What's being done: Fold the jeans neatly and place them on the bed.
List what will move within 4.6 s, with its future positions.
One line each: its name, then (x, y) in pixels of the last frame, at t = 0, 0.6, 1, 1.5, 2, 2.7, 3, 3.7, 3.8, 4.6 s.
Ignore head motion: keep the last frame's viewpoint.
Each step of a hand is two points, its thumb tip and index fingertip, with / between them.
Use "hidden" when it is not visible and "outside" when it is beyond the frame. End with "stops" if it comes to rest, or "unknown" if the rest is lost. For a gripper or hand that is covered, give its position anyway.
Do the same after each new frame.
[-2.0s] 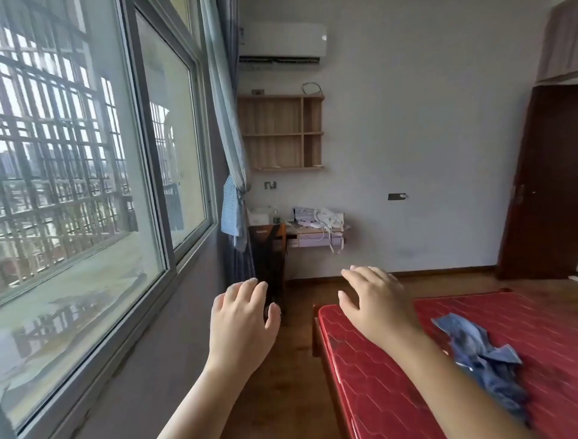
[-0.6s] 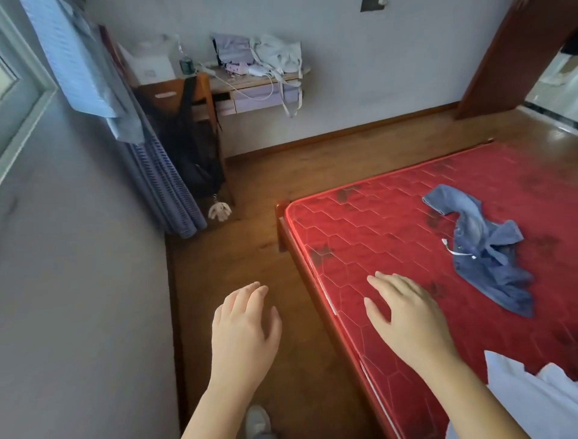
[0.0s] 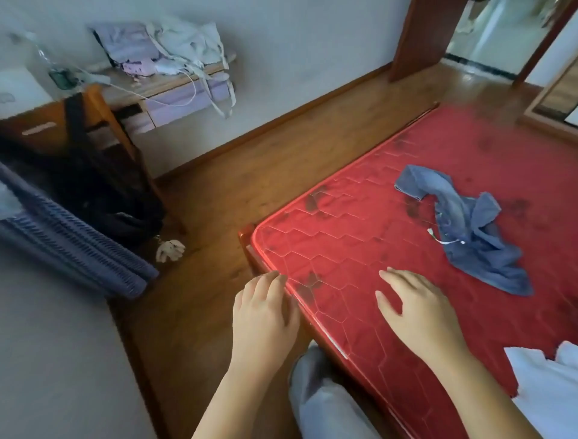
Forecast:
blue denim jeans: (468, 228) (468, 228) (468, 228) (468, 228) (444, 209) (360, 220) (354, 224) (352, 230) (352, 225) (437, 165)
left hand: (291, 300)/(285, 282) (396, 186)/(392, 187) (422, 200)/(420, 200) (415, 208)/(413, 209) (396, 192)/(395, 192) (347, 200)/(344, 202) (334, 208)/(331, 206) (337, 200)/(332, 196) (339, 195)/(334, 191) (470, 89)/(478, 75)
right hand: (381, 298)/(383, 278) (463, 209)/(464, 213) (450, 224)/(460, 221) (445, 225)/(453, 222) (422, 196)/(424, 191) (395, 223)/(392, 222) (377, 214)/(377, 216) (359, 192)/(363, 191) (360, 185)/(363, 180) (506, 59)/(505, 28)

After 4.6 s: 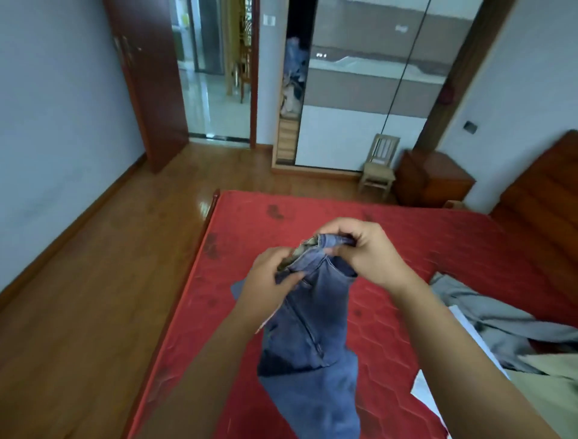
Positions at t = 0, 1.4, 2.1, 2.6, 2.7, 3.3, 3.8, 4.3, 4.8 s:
blue denim jeans: (309, 339) (415, 297) (377, 287) (362, 168) (348, 175) (333, 183) (363, 194) (357, 212) (357, 229)
left hand: (301, 271)/(295, 250) (347, 291)/(341, 286) (304, 236)/(306, 235) outside (294, 6)/outside (351, 38)/(342, 39) outside (526, 29)/outside (519, 89)/(439, 87)
right hand: (326, 251)/(317, 238) (551, 144)/(568, 121) (551, 175)/(564, 157) outside (546, 37)/(551, 30) (428, 31)/(465, 5) (446, 46)/(482, 9) (486, 48)/outside (472, 69)/(491, 29)

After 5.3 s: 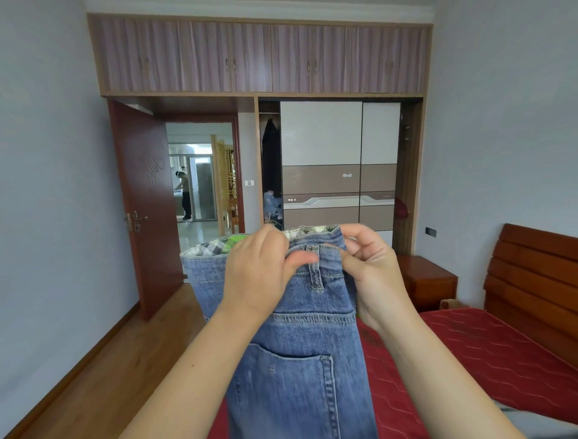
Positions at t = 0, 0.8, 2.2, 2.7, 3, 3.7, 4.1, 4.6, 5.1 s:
blue denim jeans: (298, 348) (313, 355) (325, 275) (352, 404) hidden outside outside outside outside
left hand: (314, 244)/(278, 251) (321, 213)/(285, 231) (258, 164)/(256, 153) (236, 276)/(223, 243) (227, 430)/(199, 371) outside outside outside outside
right hand: (321, 247)/(325, 235) (321, 257)/(330, 229) (366, 176)/(374, 157) (387, 210)/(402, 184) outside outside outside outside outside

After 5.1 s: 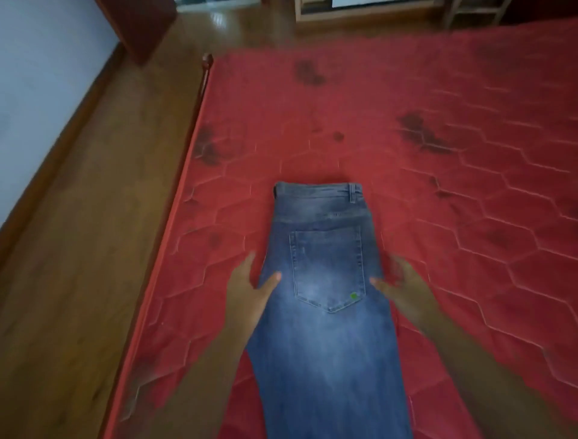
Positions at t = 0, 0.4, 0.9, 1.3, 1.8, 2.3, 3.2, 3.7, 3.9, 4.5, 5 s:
blue denim jeans: (325, 321) (328, 356) (328, 368) (337, 415) outside outside outside outside outside outside outside
left hand: (282, 272)/(257, 251) (256, 333)/(240, 317) (240, 331)/(233, 320) outside outside outside outside outside unknown
right hand: (360, 277)/(384, 253) (372, 358)/(391, 334) (381, 357)/(394, 346) outside outside outside outside outside unknown

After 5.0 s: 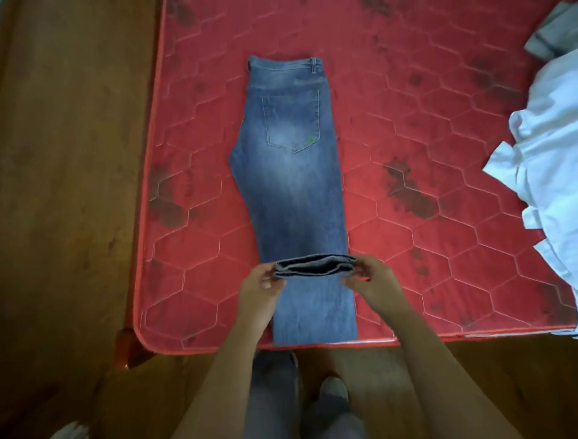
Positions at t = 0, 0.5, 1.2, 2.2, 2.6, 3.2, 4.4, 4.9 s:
blue denim jeans: (296, 199) (295, 192) (295, 184) (295, 184) (296, 180) (295, 232) stops
left hand: (283, 278)/(284, 266) (279, 197)/(281, 198) (291, 202)/(289, 187) (281, 290)/(274, 273) (284, 282)/(280, 266) (263, 329)/(266, 333) (263, 155)/(263, 157) (264, 144)/(261, 149)
right hand: (342, 280)/(342, 264) (324, 197)/(324, 199) (305, 202)/(302, 186) (338, 274)/(340, 256) (334, 279)/(348, 270) (371, 329)/(381, 312) (327, 155)/(332, 149) (326, 145)/(332, 139)

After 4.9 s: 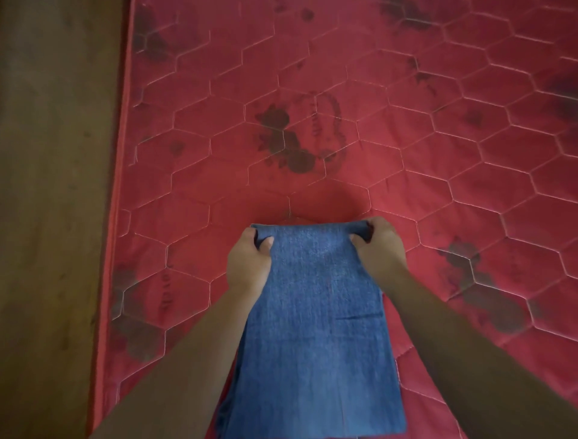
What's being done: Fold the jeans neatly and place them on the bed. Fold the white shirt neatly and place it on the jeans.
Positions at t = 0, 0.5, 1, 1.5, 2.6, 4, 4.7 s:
blue denim jeans: (314, 330) (312, 333) (308, 331) (313, 331) (283, 247) (279, 258) (279, 258)
left hand: (266, 234)/(263, 241) (266, 239)/(261, 245) (267, 245)/(260, 240) (269, 250)/(255, 235) (235, 248)/(221, 227) (305, 406)/(300, 372) outside
right hand: (356, 233)/(364, 221) (338, 240)/(335, 243) (465, 284)/(459, 281) (346, 254)/(372, 233) (330, 255)/(341, 240) (398, 379)/(396, 379) outside

